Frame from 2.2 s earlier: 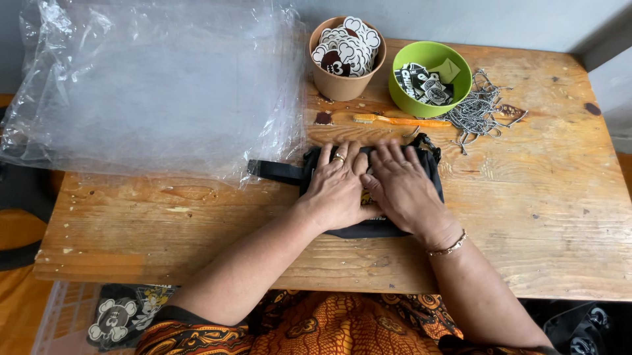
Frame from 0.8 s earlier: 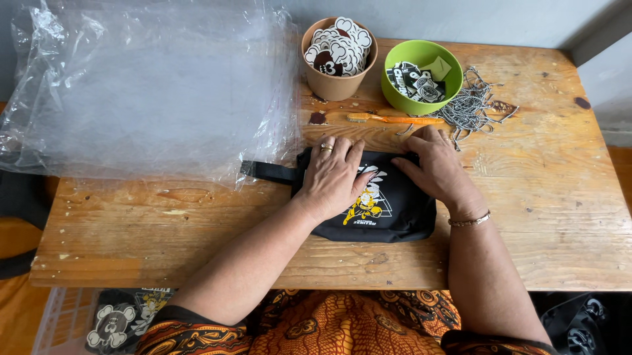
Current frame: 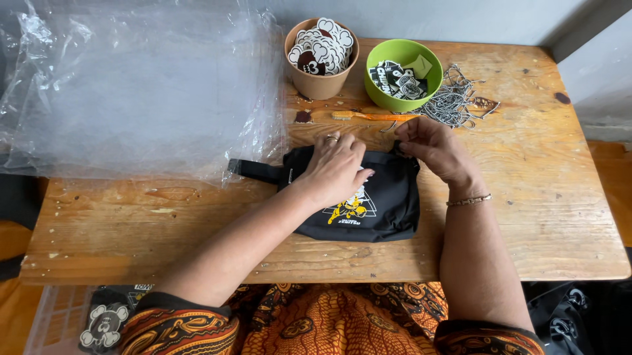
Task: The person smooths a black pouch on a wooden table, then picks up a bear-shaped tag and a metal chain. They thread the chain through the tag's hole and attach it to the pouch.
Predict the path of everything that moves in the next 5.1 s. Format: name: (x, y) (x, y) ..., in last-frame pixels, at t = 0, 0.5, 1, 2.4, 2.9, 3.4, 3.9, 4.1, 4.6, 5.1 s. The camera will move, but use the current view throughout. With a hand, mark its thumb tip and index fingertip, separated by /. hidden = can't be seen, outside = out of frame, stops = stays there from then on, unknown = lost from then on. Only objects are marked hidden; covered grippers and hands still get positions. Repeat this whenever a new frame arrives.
black zippered pouch with printed graphic and strap: (352, 193) (344, 195) (342, 194) (341, 190) (343, 193) (343, 192) (346, 196) (346, 199) (347, 201) (345, 204)
left hand: (369, 172)/(358, 155) (395, 156)/(381, 150) (389, 146)/(382, 138) (379, 144)/(372, 141) (365, 146)/(365, 139) (364, 140)/(366, 138) (361, 142)/(367, 138) (358, 144)/(362, 134) (358, 146)/(365, 145) (365, 165)/(368, 150)
right hand: (401, 149)/(398, 134) (391, 148)/(390, 128) (388, 150)/(390, 126) (384, 158)/(389, 136) (385, 157)/(387, 144) (384, 154)/(381, 145) (379, 156)/(378, 145) (370, 162)/(364, 152) (372, 156)/(371, 148) (373, 164)/(373, 156)

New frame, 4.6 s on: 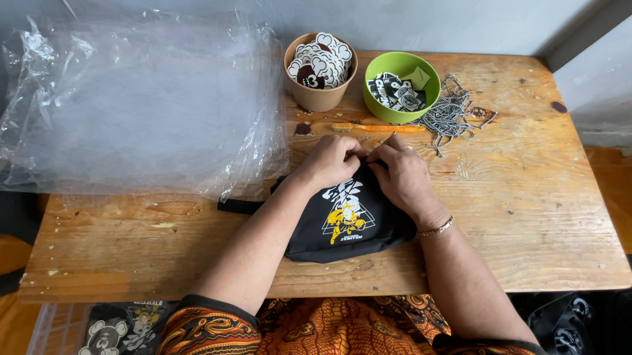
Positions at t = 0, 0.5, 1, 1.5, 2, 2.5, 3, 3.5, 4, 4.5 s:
black zippered pouch with printed graphic and strap: (347, 212) (345, 216) (345, 216) (344, 218) (345, 218) (351, 220) (370, 155) (353, 172) (356, 175) (352, 179)
left hand: (357, 157)/(365, 156) (365, 177)/(367, 162) (363, 171)/(366, 165) (358, 167)/(360, 147) (357, 174)/(349, 164) (364, 175)/(364, 171) (357, 154)/(343, 136) (357, 191)/(351, 178) (356, 172)/(346, 132) (359, 181)/(340, 138)
right hand: (372, 167)/(370, 160) (373, 175)/(372, 167) (370, 169)/(371, 162) (370, 173)/(369, 163) (370, 176)/(371, 167) (368, 186)/(363, 171) (412, 153)/(420, 147) (374, 219)/(377, 208) (333, 187)/(350, 150) (328, 189)/(363, 150)

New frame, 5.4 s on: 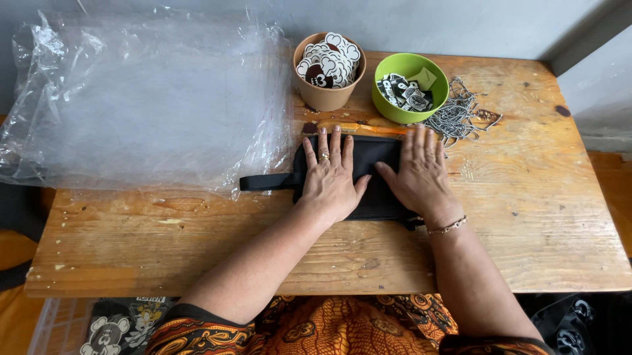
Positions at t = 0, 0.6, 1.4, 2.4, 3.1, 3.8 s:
left hand: (368, 177)/(349, 137) (353, 170)/(337, 137) (405, 182)/(385, 149) (358, 158)/(322, 126) (362, 167)/(338, 130) (383, 198)/(373, 159)
right hand: (375, 160)/(409, 132) (402, 154)/(425, 136) (380, 170)/(402, 140) (375, 167)/(404, 141) stops

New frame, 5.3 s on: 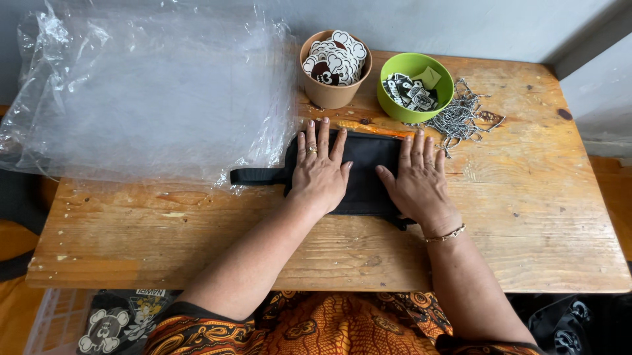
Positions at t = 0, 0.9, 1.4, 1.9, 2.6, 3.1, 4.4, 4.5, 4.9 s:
black zippered pouch with printed graphic and strap: (354, 173) (355, 177) (356, 173) (361, 150) (375, 175) (367, 186) (364, 189) stops
left hand: (350, 164)/(343, 129) (374, 180)/(342, 133) (357, 216)/(355, 165) (365, 166)/(353, 165) (350, 143)/(337, 124) (337, 146)/(340, 138) (334, 154)/(341, 147) (333, 153)/(339, 149) (381, 171)/(360, 146)
right hand: (377, 165)/(407, 139) (392, 170)/(408, 137) (401, 162)/(403, 150) (429, 201)/(412, 138) (426, 131)/(430, 133) (415, 136)/(436, 124) (414, 147)/(419, 127) (411, 151)/(411, 134) (399, 153)/(401, 133)

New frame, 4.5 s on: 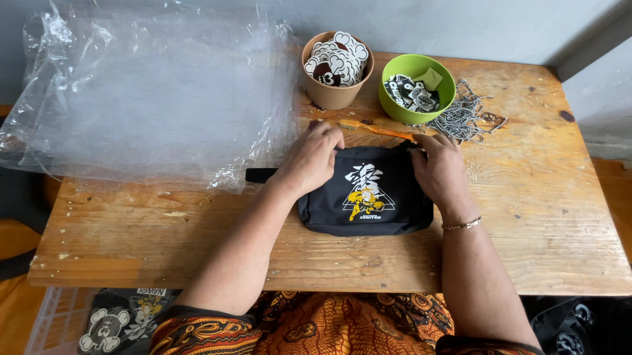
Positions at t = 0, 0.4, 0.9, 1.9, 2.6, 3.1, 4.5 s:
black zippered pouch with printed graphic and strap: (364, 190) (364, 192) (365, 194) (370, 199) (365, 204) stops
left hand: (335, 154)/(341, 150) (382, 172)/(361, 146) (374, 173)/(371, 167) (378, 179)/(379, 170) (378, 173)/(367, 171) (382, 175)/(378, 170) (374, 170)/(372, 163)
right hand: (412, 152)/(413, 135) (401, 154)/(402, 134) (404, 157)/(408, 137) (395, 163)/(393, 144) (391, 159)/(397, 146) (394, 162)/(394, 158) (377, 172)/(387, 174)

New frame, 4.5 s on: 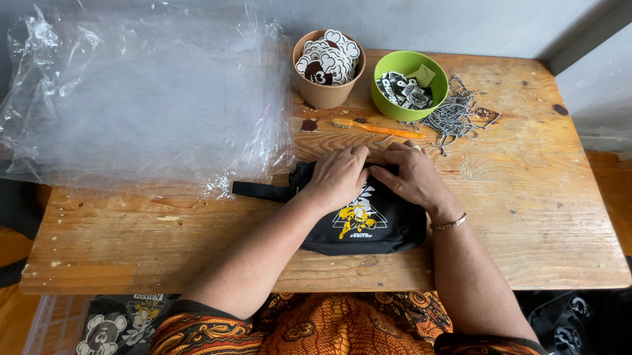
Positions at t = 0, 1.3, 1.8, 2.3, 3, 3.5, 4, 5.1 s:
black zippered pouch with printed graphic and strap: (358, 207) (356, 205) (356, 195) stops
left hand: (368, 169)/(365, 162) (348, 170)/(349, 164) (367, 178)/(363, 151) (363, 180)/(359, 149) (356, 182)/(357, 147) (362, 179)/(357, 147) (357, 183)/(355, 147) (362, 185)/(356, 149)
right hand: (371, 171)/(381, 172) (377, 167)/(372, 160) (373, 152)/(375, 142) (354, 171)/(383, 149) (348, 175)/(364, 156) (349, 170)/(368, 150) (346, 172)/(366, 151) (339, 183)/(359, 156)

